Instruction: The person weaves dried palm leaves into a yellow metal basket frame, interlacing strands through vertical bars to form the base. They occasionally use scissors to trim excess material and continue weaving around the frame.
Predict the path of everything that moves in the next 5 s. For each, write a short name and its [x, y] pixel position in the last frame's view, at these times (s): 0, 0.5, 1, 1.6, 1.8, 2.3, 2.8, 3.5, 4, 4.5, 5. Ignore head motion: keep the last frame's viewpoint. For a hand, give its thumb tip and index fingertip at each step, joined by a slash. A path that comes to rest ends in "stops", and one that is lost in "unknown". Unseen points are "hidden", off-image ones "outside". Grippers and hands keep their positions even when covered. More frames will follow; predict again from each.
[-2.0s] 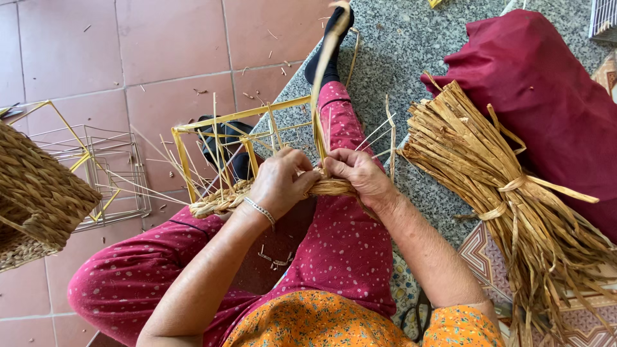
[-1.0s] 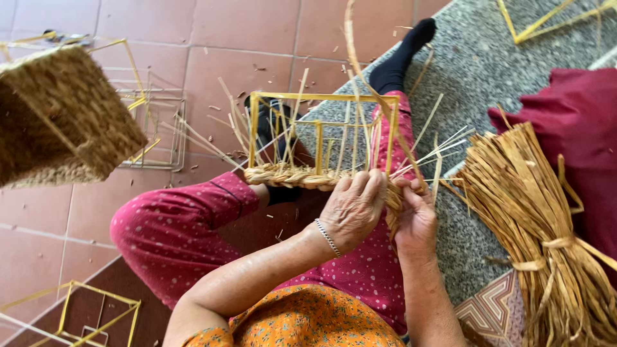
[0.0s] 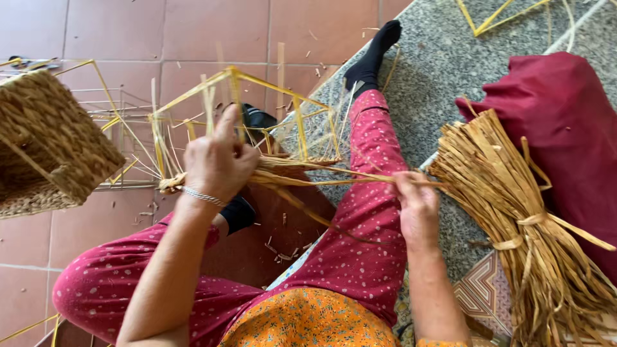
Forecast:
yellow metal basket frame: [253, 130] [225, 131] [266, 129] [294, 134] [282, 139] [278, 139] [288, 138] [281, 141] [272, 140] stops
bunch of palm weaving strands: [318, 175] [251, 168] [280, 163] [301, 170] [298, 170] [302, 173] [262, 178] [259, 184] [252, 184] [259, 183] [298, 177]
left hand: [242, 146]/[231, 105] [158, 170]/[148, 135] [198, 175]/[191, 164] [232, 176]/[233, 171] [233, 190]/[238, 176] [238, 194]/[243, 183] [238, 191]/[240, 187] [238, 192]/[242, 181] [235, 182]/[238, 177] [247, 193]/[239, 187] [231, 197]/[226, 192]
right hand: [402, 178]/[398, 178] [316, 142]/[315, 141] [339, 136]/[347, 133] [271, 220]/[270, 197] [246, 206]/[241, 187] [245, 205]/[249, 200] [248, 192]/[247, 185] [259, 184]/[258, 160] [253, 188]/[245, 174] [260, 174]/[260, 169] [241, 182]/[252, 175]

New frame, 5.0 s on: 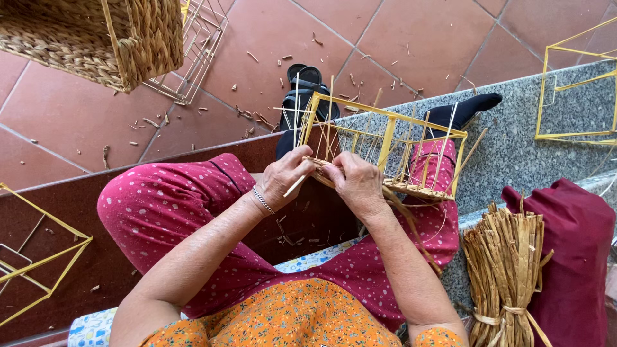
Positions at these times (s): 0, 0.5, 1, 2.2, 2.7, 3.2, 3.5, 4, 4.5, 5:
bunch of palm weaving strands: [386, 196] [373, 209] [365, 197] [398, 217] [371, 218] [360, 208] [368, 202] [368, 199] [364, 199] [381, 198]
left hand: [307, 173]/[310, 168] [319, 152]/[315, 133] [313, 161]/[323, 158] [321, 178]/[318, 175] [334, 158]/[342, 150] [339, 157]/[339, 144] [340, 159]/[344, 146] [342, 157]/[344, 144] [342, 167]/[340, 161] [343, 159]/[340, 153]
right hand: [325, 166]/[338, 166] [332, 184]/[340, 177] [335, 195]/[342, 185] [336, 168]/[355, 174] [349, 202]/[351, 200] [380, 168]/[377, 157] [380, 122]/[377, 110] [374, 101]/[377, 89] [384, 88]/[381, 87] [443, 217]/[463, 201]

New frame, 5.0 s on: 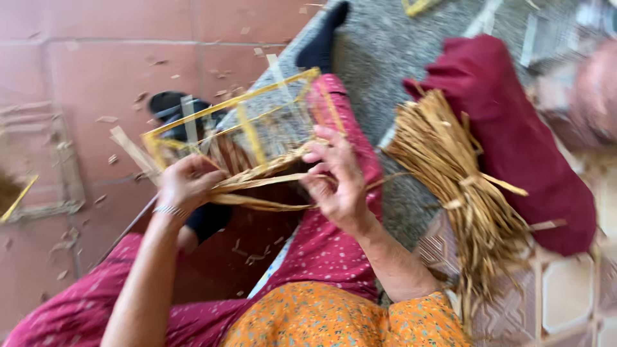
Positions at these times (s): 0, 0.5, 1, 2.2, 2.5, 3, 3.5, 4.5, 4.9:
yellow metal basket frame: [246, 135] [240, 143] [245, 141] [241, 149] [243, 149] [248, 148] [239, 149] stops
bunch of palm weaving strands: [265, 191] [267, 199] [269, 200] [282, 190] [287, 197] [281, 189] [276, 189] [300, 183] [291, 182]
left hand: [220, 175]/[216, 171] [193, 197]/[190, 187] [198, 201]/[195, 191] [203, 223]/[201, 218] [204, 193]/[193, 185] [200, 188]/[200, 186] [207, 206]/[211, 187] [220, 181]/[211, 177] [219, 184]/[211, 176]
right hand: [309, 178]/[313, 154] [412, 159]/[418, 153] [386, 117]/[385, 123] [207, 200]/[216, 196] [224, 205]/[229, 201] [232, 212]/[233, 204] [237, 200]/[234, 188] [239, 195]/[253, 189] [245, 205]/[252, 191]

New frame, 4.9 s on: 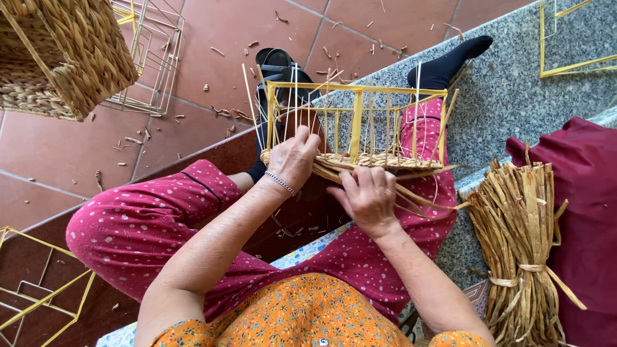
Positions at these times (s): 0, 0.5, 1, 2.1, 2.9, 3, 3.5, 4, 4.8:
bunch of palm weaving strands: [386, 183] [382, 182] [367, 179] [383, 185] [374, 173] [370, 173] [408, 183] [390, 194] [377, 183]
left hand: [315, 152]/[314, 142] [318, 176]/[329, 154] [326, 170]/[327, 158] [327, 150]/[328, 141] [340, 171]/[344, 154] [340, 170]/[339, 159] [340, 157]/[333, 152] [341, 145]/[338, 139] [331, 146]/[327, 143]
right hand: [334, 183]/[347, 174] [353, 186]/[355, 175] [369, 171]/[376, 165] [356, 176]/[357, 167] [373, 165]/[379, 164] [369, 166]/[376, 162] [351, 169]/[366, 167] [357, 196]/[372, 180] [533, 179]/[530, 183]

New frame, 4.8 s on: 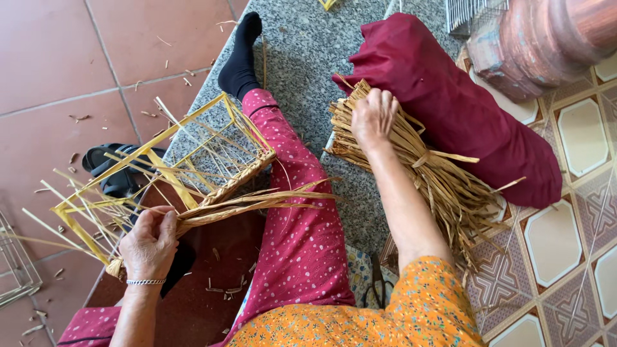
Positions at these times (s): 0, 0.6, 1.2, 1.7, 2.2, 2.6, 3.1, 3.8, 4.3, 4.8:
bunch of palm weaving strands: [246, 204] [249, 206] [260, 210] [268, 202] [252, 199] [290, 188] [283, 180] [286, 189] [240, 217] [251, 206]
single dried palm strand: [364, 98] [304, 102] hidden hidden hidden hidden hidden hidden hidden hidden
left hand: [173, 213]/[171, 212] [185, 217]/[178, 213] [185, 244]/[180, 241] [189, 219]/[183, 220] [192, 211]/[192, 200] [191, 209]/[186, 206] [190, 199]/[181, 199] [191, 223]/[184, 205] [204, 216]/[202, 208] [193, 218]/[189, 201]
right hand: [358, 103]/[358, 107] [226, 59]/[224, 51] [194, 225]/[198, 220] [193, 220]/[197, 215] [240, 224]/[232, 211] [159, 221]/[142, 218] [201, 176]/[204, 175] [210, 179]/[207, 181] [223, 226]/[220, 225] [272, 187]/[263, 183]

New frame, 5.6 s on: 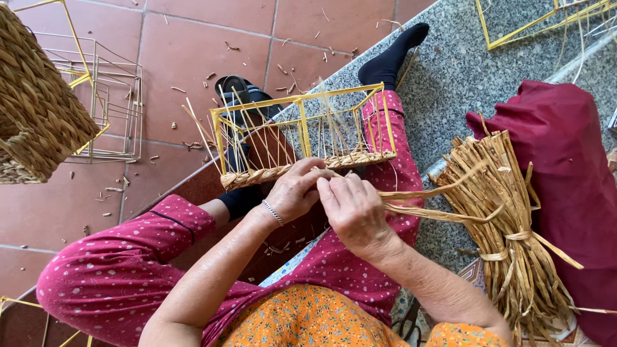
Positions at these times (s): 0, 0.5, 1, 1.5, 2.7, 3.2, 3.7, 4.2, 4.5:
bunch of palm weaving strands: [400, 202] [396, 179] [392, 189] [377, 177] [408, 189] [367, 181] [381, 217] stops
left hand: [321, 189]/[332, 171] [324, 185]/[321, 173] [322, 155]/[313, 151] [319, 150]/[326, 139] [335, 173]/[334, 168] [333, 152]/[329, 139] [328, 153]/[324, 142] [341, 162]/[339, 157] [345, 163]/[342, 157]
right hand: [333, 186]/[329, 175] [341, 174]/[348, 166] [335, 173]/[349, 173] [346, 187]/[354, 180] [343, 160]/[358, 157] [350, 172]/[360, 166] [340, 149]/[339, 143] [353, 156]/[355, 158] [356, 157]/[354, 157]

